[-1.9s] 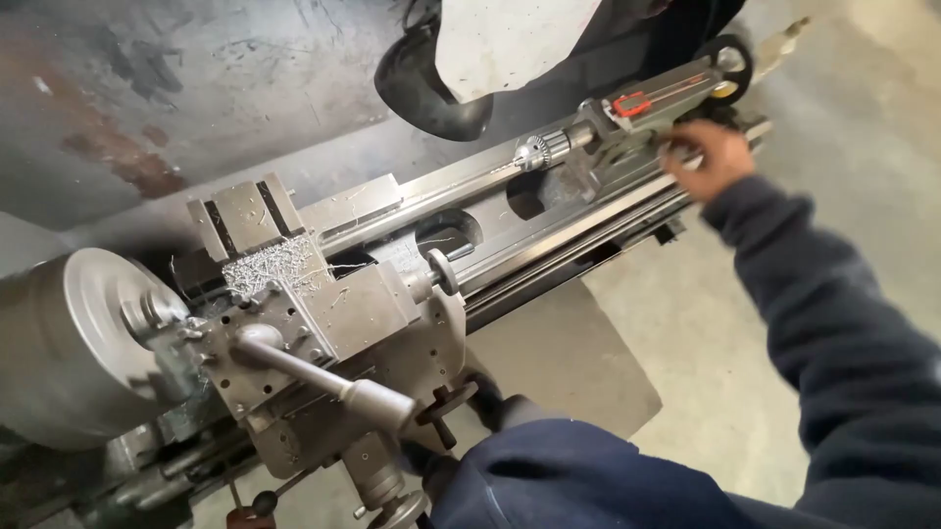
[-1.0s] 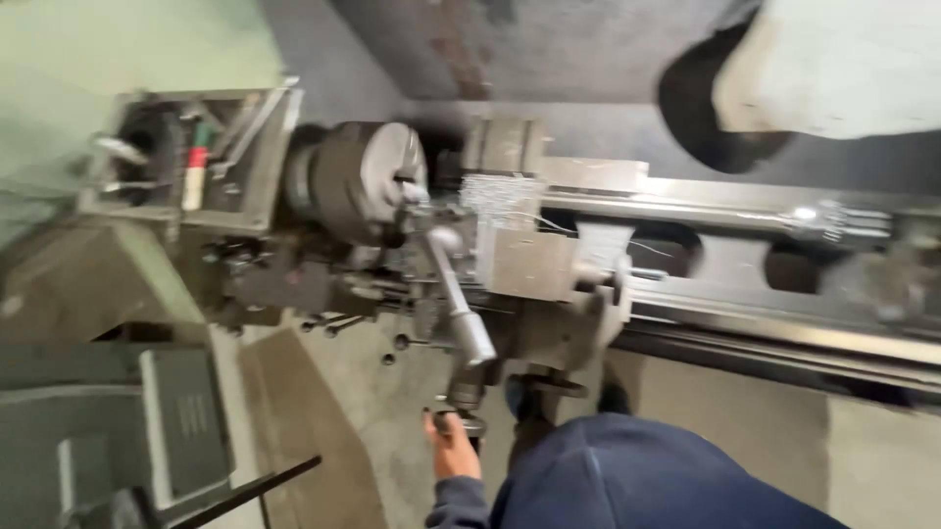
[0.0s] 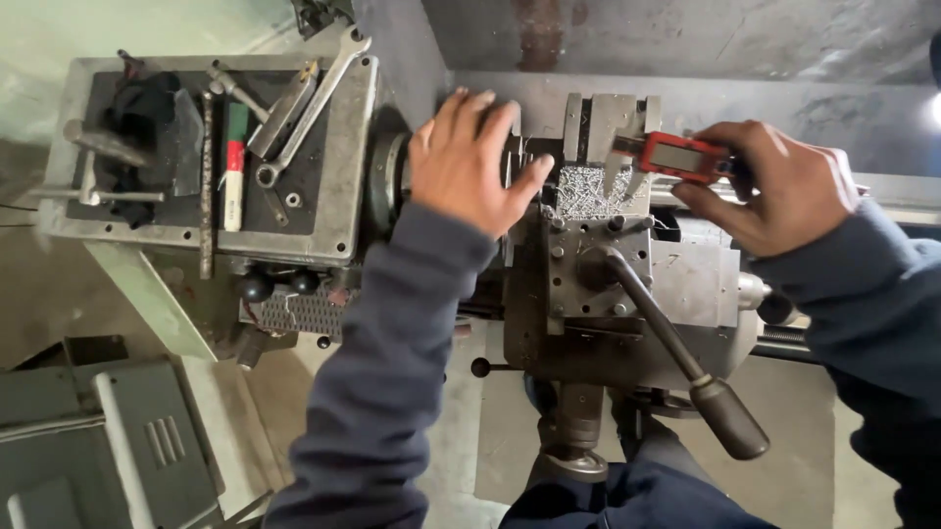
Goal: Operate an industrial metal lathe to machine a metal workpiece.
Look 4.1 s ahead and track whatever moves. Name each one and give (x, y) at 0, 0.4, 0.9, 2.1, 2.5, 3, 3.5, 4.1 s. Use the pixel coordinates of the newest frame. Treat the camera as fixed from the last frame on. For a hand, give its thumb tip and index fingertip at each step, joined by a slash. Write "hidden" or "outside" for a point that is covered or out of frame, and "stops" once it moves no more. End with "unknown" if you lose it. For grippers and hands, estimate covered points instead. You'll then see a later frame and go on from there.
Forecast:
red digital caliper: (682, 157) (623, 156) (584, 146) (574, 152) stops
left hand: (537, 162)/(499, 100) (512, 197)/(504, 129) (512, 223)/(504, 181) stops
right hand: (686, 187)/(721, 128) (633, 178)/(651, 134) (605, 167)/(603, 125) (600, 173)/(601, 135) (599, 173)/(611, 151) (599, 174)/(614, 151) stops

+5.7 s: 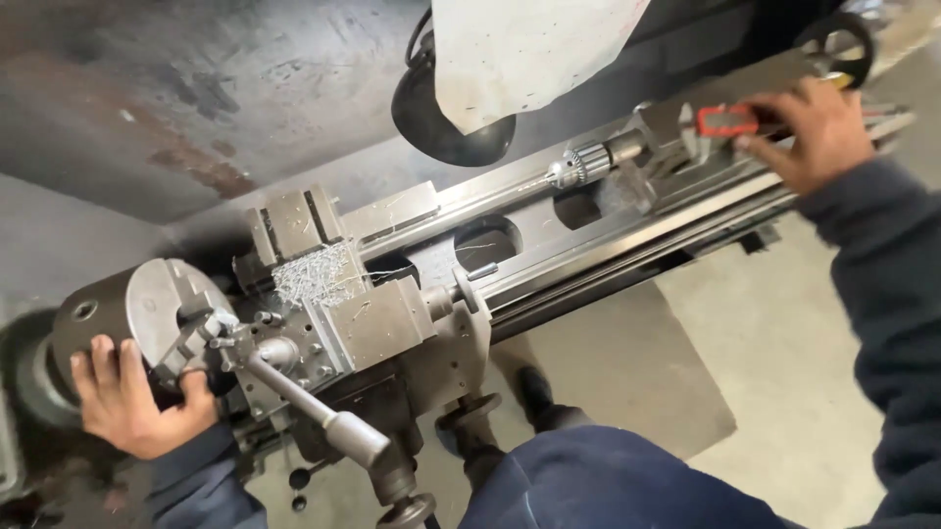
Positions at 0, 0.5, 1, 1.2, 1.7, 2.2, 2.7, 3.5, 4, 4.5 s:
red digital caliper: (726, 121) (711, 66) hidden hidden hidden hidden hidden hidden hidden hidden
round steel lathe chuck: (140, 331) (151, 321) (160, 316) (158, 322) (177, 341) stops
cross-slide handwheel with black handle: (406, 513) (406, 513) (406, 513) (406, 513) (423, 460) (417, 491) stops
small compound-slide handwheel: (466, 289) (466, 289) (466, 289) (466, 289) (467, 276) (475, 267) (479, 269) (476, 268) (510, 231) (514, 241)
left hand: (189, 365)/(139, 341) (178, 369)/(130, 336) (197, 361)/(145, 326) (199, 363)/(143, 331) (372, 451)/(387, 445) (478, 311)/(481, 300) (469, 303)/(482, 300) (470, 393)/(470, 385) (495, 408)/(506, 405) (486, 394)/(473, 384)

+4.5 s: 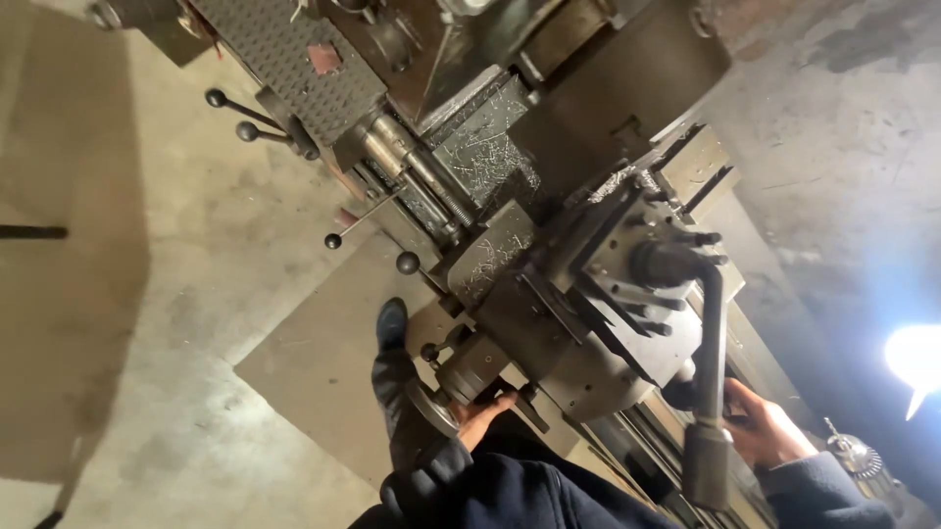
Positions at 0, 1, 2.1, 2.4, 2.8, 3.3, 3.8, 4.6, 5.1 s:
cross-slide handwheel with black handle: (432, 407) (432, 407) (409, 427) (391, 406) (391, 406) (383, 422) (438, 426) stops
small compound-slide handwheel: (688, 391) (703, 414) (689, 409) (697, 402) (687, 400) (692, 406) (680, 396) stops
left hand: (505, 405)/(486, 371) (361, 404)/(364, 407) (326, 438)/(317, 433) (346, 482)/(345, 477) (508, 485)/(477, 486) (364, 379)/(369, 395) (612, 427)/(615, 417) (630, 387)/(631, 383) (637, 388)/(634, 405)
right hand: (704, 418)/(713, 399) (669, 439)/(704, 382) (689, 458)/(712, 375) (707, 449)/(724, 372) (697, 448)/(718, 371) (691, 452)/(714, 373) (681, 444)/(703, 369) (682, 436)/(699, 370) (685, 437)/(700, 369)

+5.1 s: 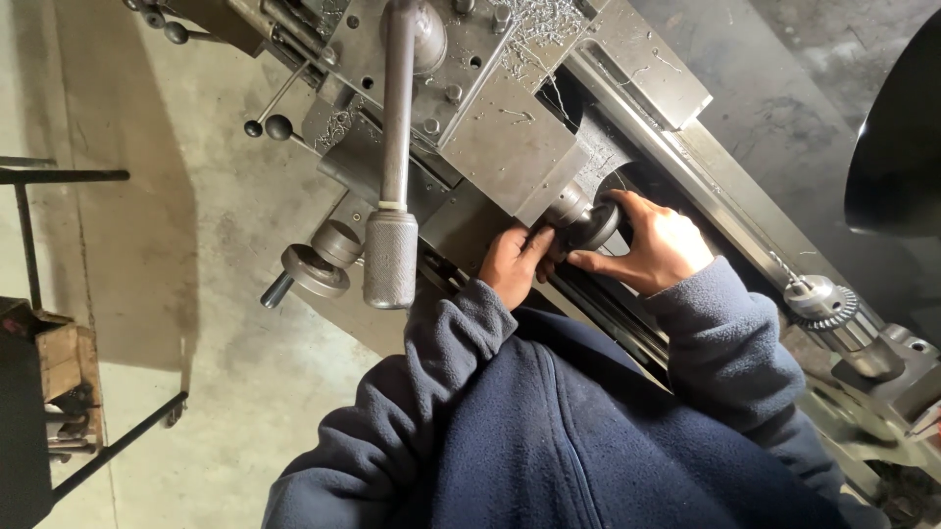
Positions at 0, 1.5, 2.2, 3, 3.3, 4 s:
small compound-slide handwheel: (595, 226) (599, 226) (599, 224) (601, 227) (593, 232) (623, 243)
left hand: (549, 230)/(555, 251) (531, 249)/(530, 236) (533, 252)/(535, 241) (530, 263)/(530, 256) (485, 305)/(488, 286) outside
right hand: (575, 264)/(610, 192) (586, 255)/(601, 203) (592, 246)/(599, 201) (597, 251)/(598, 210) (599, 260)/(604, 204) (602, 357)/(619, 332)

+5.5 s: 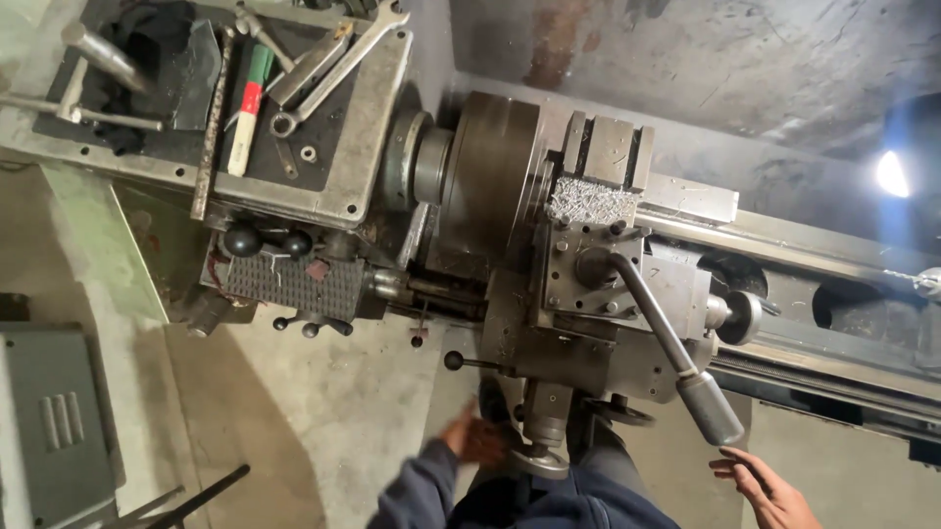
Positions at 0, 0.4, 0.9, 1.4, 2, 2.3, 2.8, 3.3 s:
left hand: (464, 385)/(479, 418) (569, 477)/(556, 502) (539, 474)/(531, 489) (582, 495)/(572, 512) (575, 489)/(561, 505) (551, 488)/(545, 502) (525, 478)/(521, 473) (579, 499)/(568, 509)
right hand: (739, 467)/(725, 449) (732, 473)/(716, 456) (734, 469)/(719, 453) (741, 477)/(727, 461) (746, 471)/(730, 465) (753, 468)/(737, 453) (755, 478)/(739, 460) (759, 476)/(744, 459)

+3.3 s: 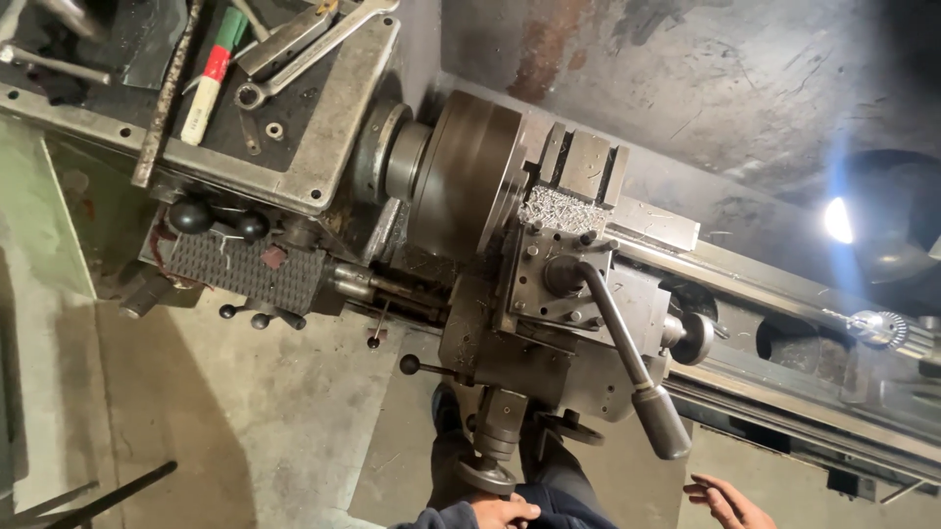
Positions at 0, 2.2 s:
cross-slide handwheel with black handle: (487, 475) (461, 505)
left hand: (536, 506)/(524, 516) (462, 518)/(459, 512)

